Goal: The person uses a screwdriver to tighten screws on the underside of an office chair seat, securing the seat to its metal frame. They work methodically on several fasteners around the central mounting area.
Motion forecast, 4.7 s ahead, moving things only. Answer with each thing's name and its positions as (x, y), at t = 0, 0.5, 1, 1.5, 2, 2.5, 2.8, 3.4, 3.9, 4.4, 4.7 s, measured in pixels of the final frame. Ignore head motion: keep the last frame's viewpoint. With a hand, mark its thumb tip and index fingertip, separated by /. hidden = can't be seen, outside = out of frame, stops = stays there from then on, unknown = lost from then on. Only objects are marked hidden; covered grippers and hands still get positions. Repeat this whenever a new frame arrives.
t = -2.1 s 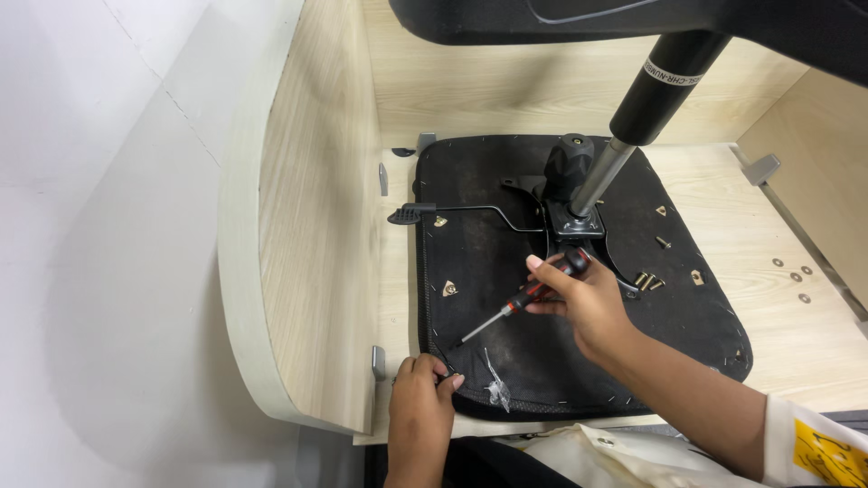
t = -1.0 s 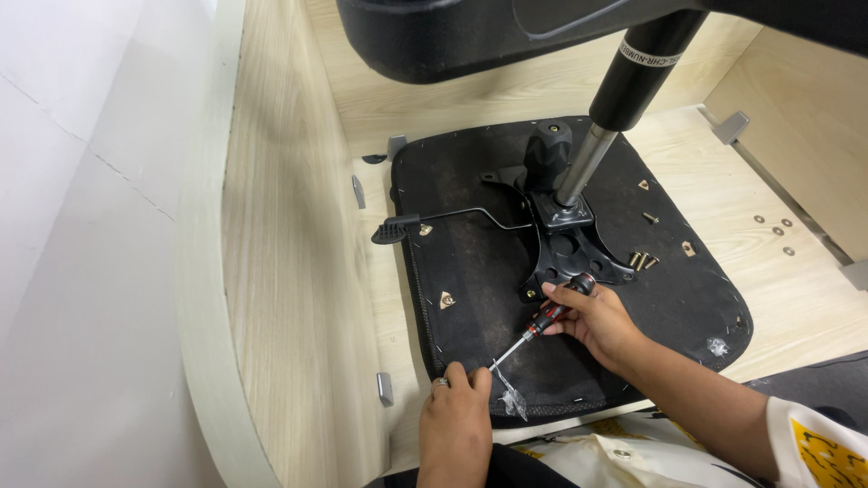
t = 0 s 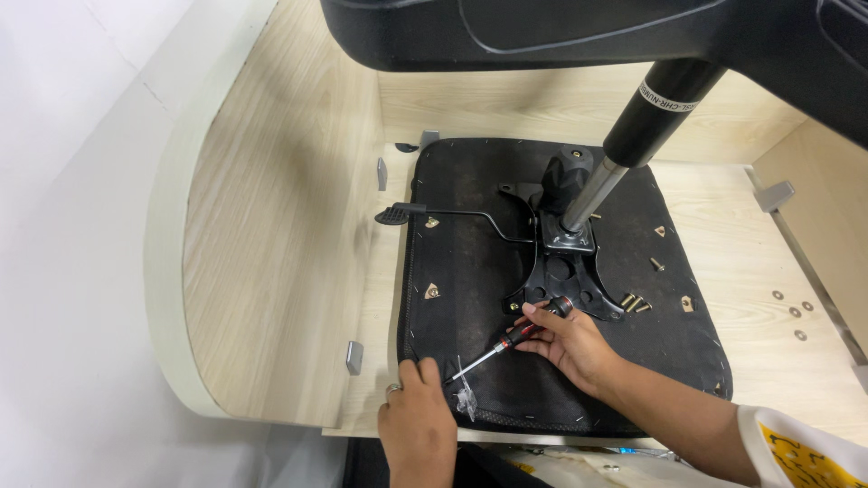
left hand: (430, 390)/(423, 381) (425, 397)/(419, 383) (432, 379)/(415, 377) (417, 403)/(429, 378) (429, 396)/(424, 383) (421, 392)/(419, 384) (420, 399)/(422, 382) (426, 395)/(419, 383) (427, 385)/(411, 389) (403, 400)/(415, 382) (423, 392)/(419, 384)

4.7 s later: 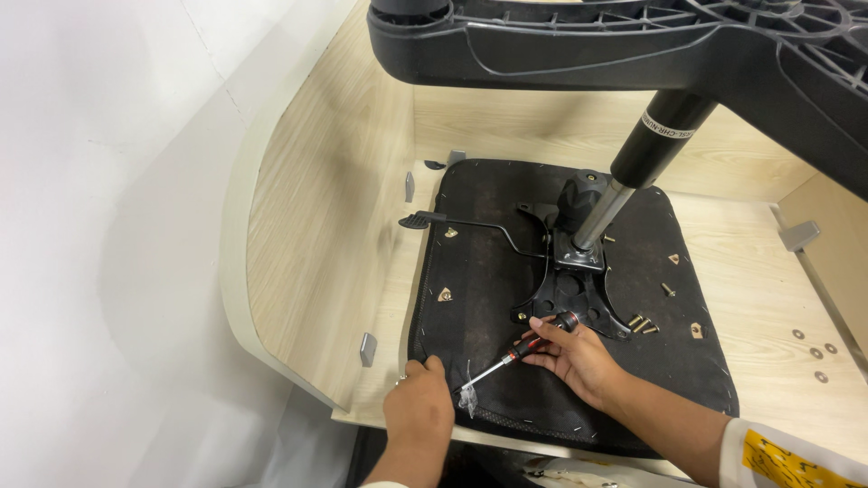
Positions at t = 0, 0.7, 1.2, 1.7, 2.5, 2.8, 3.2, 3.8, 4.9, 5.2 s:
left hand: (432, 385)/(430, 377) (434, 386)/(428, 376) (407, 388)/(428, 373) (431, 387)/(427, 375) (435, 385)/(425, 376) (421, 387)/(429, 372) (453, 363)/(434, 372) (443, 390)/(425, 376) (426, 389)/(426, 375) (422, 388)/(428, 375)

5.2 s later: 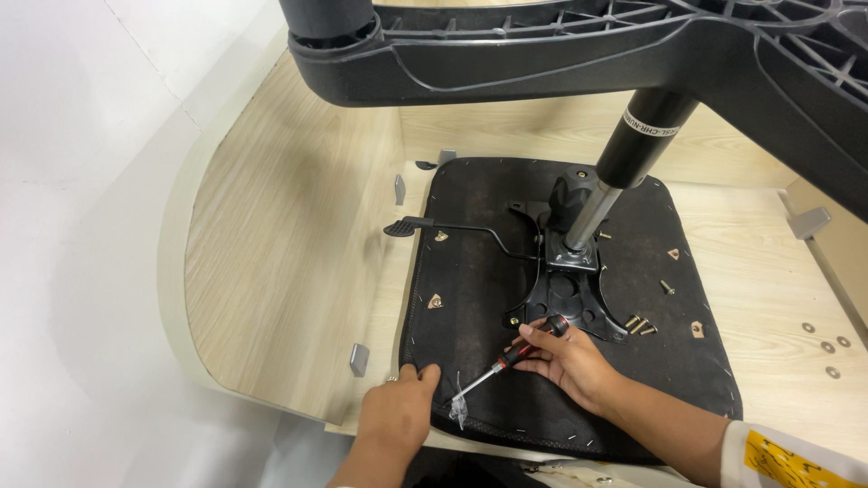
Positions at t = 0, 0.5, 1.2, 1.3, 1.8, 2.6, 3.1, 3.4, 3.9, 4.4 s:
red and black screwdriver: (513, 357) (512, 355) (512, 356) (512, 356) (504, 356) (444, 341) stops
left hand: (415, 398)/(421, 384) (422, 400)/(421, 383) (423, 397)/(420, 386) (428, 401)/(422, 391) (407, 405)/(426, 387) (403, 389)/(408, 378) (395, 418)/(409, 384) (397, 412)/(409, 378) stops
right hand: (528, 326)/(521, 333) (529, 325)/(523, 334) (528, 326)/(524, 334) (528, 326)/(524, 335) (515, 321)/(523, 333) (445, 350)/(443, 322) (439, 351)/(436, 322) (441, 352)/(437, 322) (439, 345)/(436, 317) (437, 352)/(433, 324)

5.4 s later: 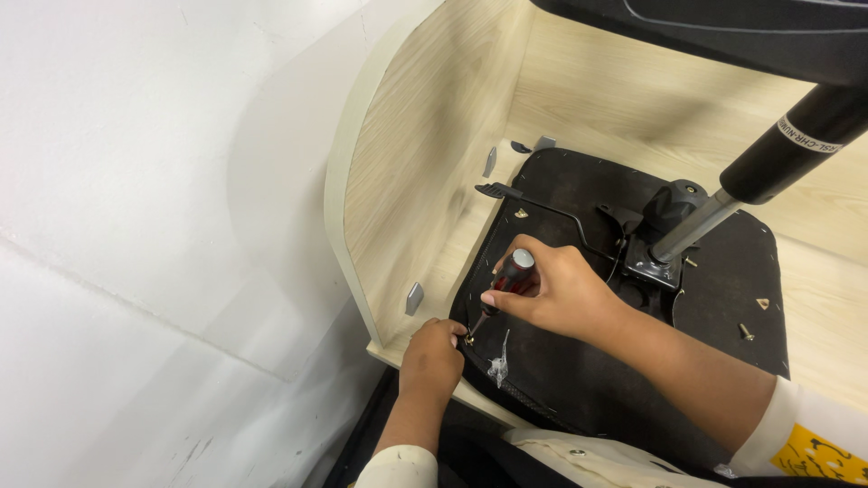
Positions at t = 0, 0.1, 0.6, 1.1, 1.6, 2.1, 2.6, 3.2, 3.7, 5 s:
red and black screwdriver: (498, 291) (495, 292) (487, 287) (489, 292) (488, 294) (480, 306) (481, 306) (478, 300) (476, 295) (486, 317)
left hand: (448, 346)/(464, 335) (463, 339)/(466, 332) (477, 320)/(480, 320) (486, 313)/(484, 318) (488, 313)/(481, 307) (487, 319)/(482, 314) (486, 324)/(479, 316) (486, 312)/(486, 293) (498, 309)/(485, 289) (499, 339)/(489, 308)
right hand: (486, 301)/(504, 275) (482, 304)/(508, 276) (474, 305)/(469, 249) (474, 280)/(485, 241) (478, 272)/(495, 240) (476, 295)/(478, 263) (492, 298)/(470, 270) (473, 302)/(464, 276) (478, 301)/(457, 258) (482, 318)/(488, 301)

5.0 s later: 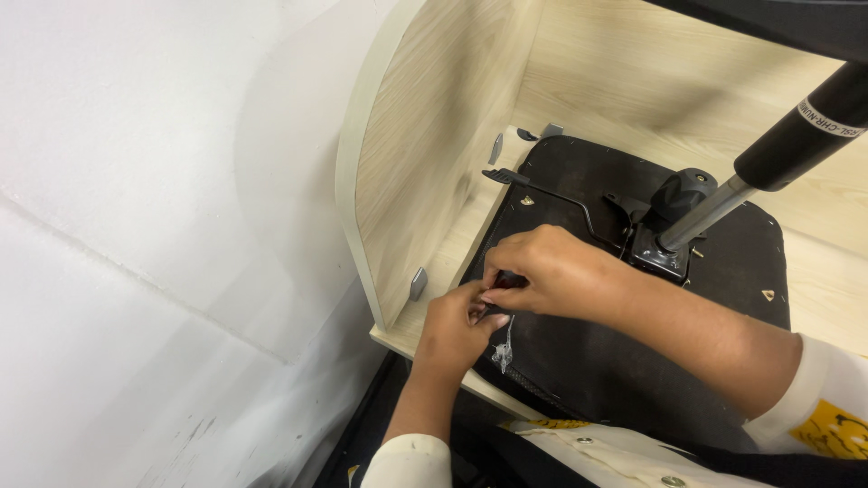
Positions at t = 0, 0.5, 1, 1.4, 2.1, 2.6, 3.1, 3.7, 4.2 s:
red and black screwdriver: (492, 300) (497, 288) (497, 285) (498, 280) (494, 290) (490, 292) (501, 282) (510, 288) (502, 290)
left hand: (505, 323)/(494, 292) (483, 329)/(471, 321) (479, 324)/(475, 322) (486, 317)/(478, 315) (485, 318)/(478, 314) (501, 308)/(493, 300) (478, 334)/(467, 312) (471, 332)/(453, 318) (446, 336)/(446, 325)
right hand: (490, 300)/(496, 283) (482, 268)/(507, 264) (502, 299)/(497, 278) (497, 295)/(501, 265) (507, 306)/(486, 270) (499, 290)/(497, 266) (487, 264)/(538, 268) (524, 300)/(509, 271) (509, 304)/(502, 289)

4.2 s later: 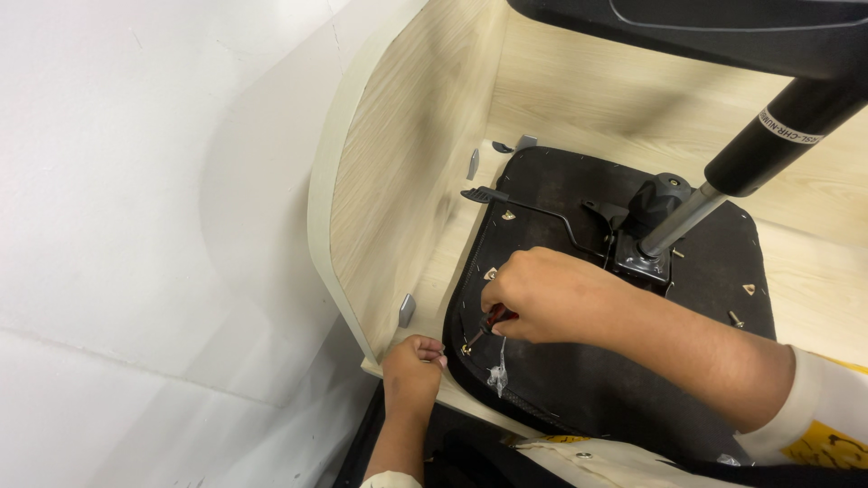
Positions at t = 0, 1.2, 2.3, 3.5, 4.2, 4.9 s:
red and black screwdriver: (494, 317) (496, 325) (484, 327) (475, 326) (483, 320) (486, 336)
left hand: (442, 362)/(441, 351) (471, 350)/(463, 351) (493, 348)/(484, 335) (454, 294)/(463, 281) (456, 334)/(428, 325) (466, 347)/(439, 344)
right hand: (502, 331)/(494, 316) (527, 330)/(498, 326) (497, 349)/(488, 330) (469, 326)/(473, 321) (498, 323)/(482, 311) (488, 329)/(505, 321)

